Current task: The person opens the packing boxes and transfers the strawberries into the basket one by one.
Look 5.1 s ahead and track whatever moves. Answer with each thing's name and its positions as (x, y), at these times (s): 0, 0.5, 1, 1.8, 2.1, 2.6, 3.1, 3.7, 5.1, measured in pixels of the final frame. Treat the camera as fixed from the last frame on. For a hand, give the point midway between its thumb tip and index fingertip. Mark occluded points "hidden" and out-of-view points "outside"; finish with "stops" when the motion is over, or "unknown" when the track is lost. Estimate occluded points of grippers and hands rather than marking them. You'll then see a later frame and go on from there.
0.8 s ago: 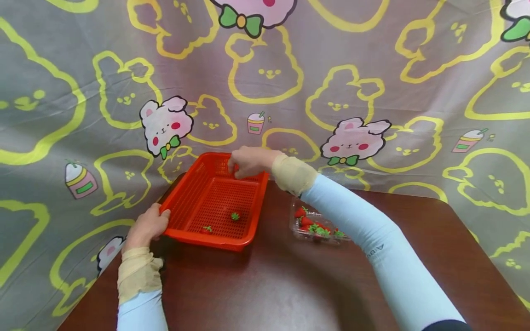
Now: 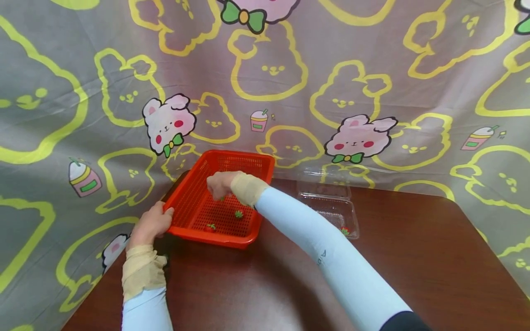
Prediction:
red strawberry with green leaves: (226, 195) (221, 209) (220, 214) stops
red strawberry with green leaves: (311, 221) (311, 221) (311, 221) (311, 221) (311, 221) (311, 221) (311, 221) (311, 221) (307, 210)
right hand: (217, 197) (215, 208) (216, 208) (229, 171) (247, 163) (278, 170) (302, 196) (307, 220) (307, 213)

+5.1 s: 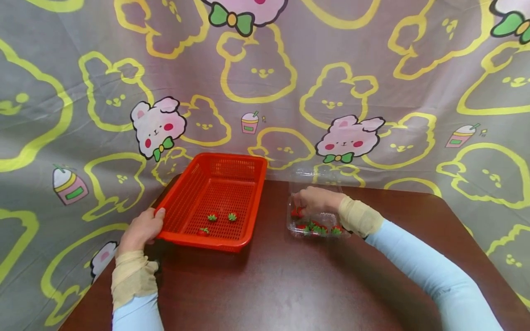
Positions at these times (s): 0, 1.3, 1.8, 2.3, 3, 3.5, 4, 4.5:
red strawberry with green leaves: (299, 211) (263, 179) (242, 178) (225, 180) (213, 194) (217, 204) stops
right hand: (299, 213) (263, 183) (241, 178) (226, 180) (211, 190) (216, 199) (217, 199) (214, 177)

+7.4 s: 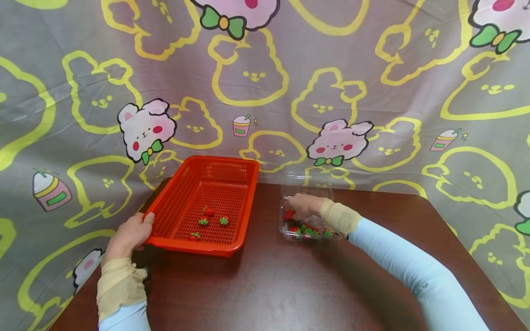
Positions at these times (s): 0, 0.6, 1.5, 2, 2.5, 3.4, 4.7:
red strawberry with green leaves: (289, 214) (291, 214) (290, 189) (269, 179) (243, 177) (204, 189) (205, 215)
right hand: (292, 217) (294, 215) (292, 192) (271, 182) (243, 178) (208, 190) (204, 214)

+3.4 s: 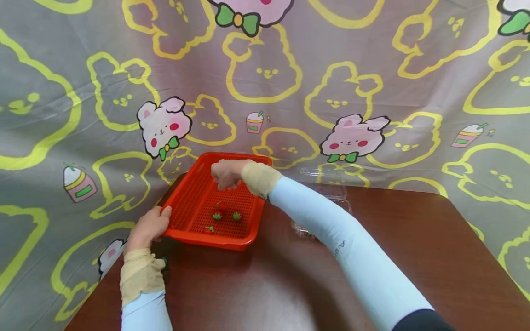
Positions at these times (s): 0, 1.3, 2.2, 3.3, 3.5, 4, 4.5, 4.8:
red strawberry with green leaves: (219, 185) (219, 210) stops
right hand: (223, 186) (218, 209) (225, 186) (286, 184) (296, 191) (313, 215) (317, 222) (316, 223)

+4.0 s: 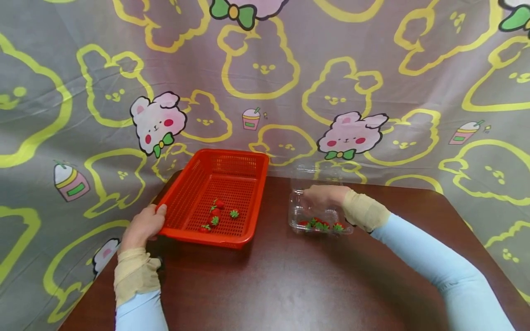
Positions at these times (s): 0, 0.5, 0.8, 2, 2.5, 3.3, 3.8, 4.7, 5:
red strawberry with green leaves: (317, 222) (317, 222) (317, 222) (318, 220) (315, 211) (305, 185) (288, 173) (251, 180) (244, 188)
right hand: (310, 214) (314, 221) (313, 223) (315, 223) (313, 213) (301, 188) (285, 177) (249, 184) (241, 192)

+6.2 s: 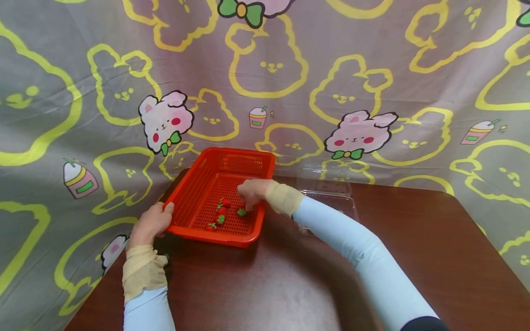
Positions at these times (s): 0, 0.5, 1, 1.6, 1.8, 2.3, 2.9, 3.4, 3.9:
right hand: (248, 207) (247, 207) (243, 194) (268, 173) (282, 171) (301, 187) (313, 218) stops

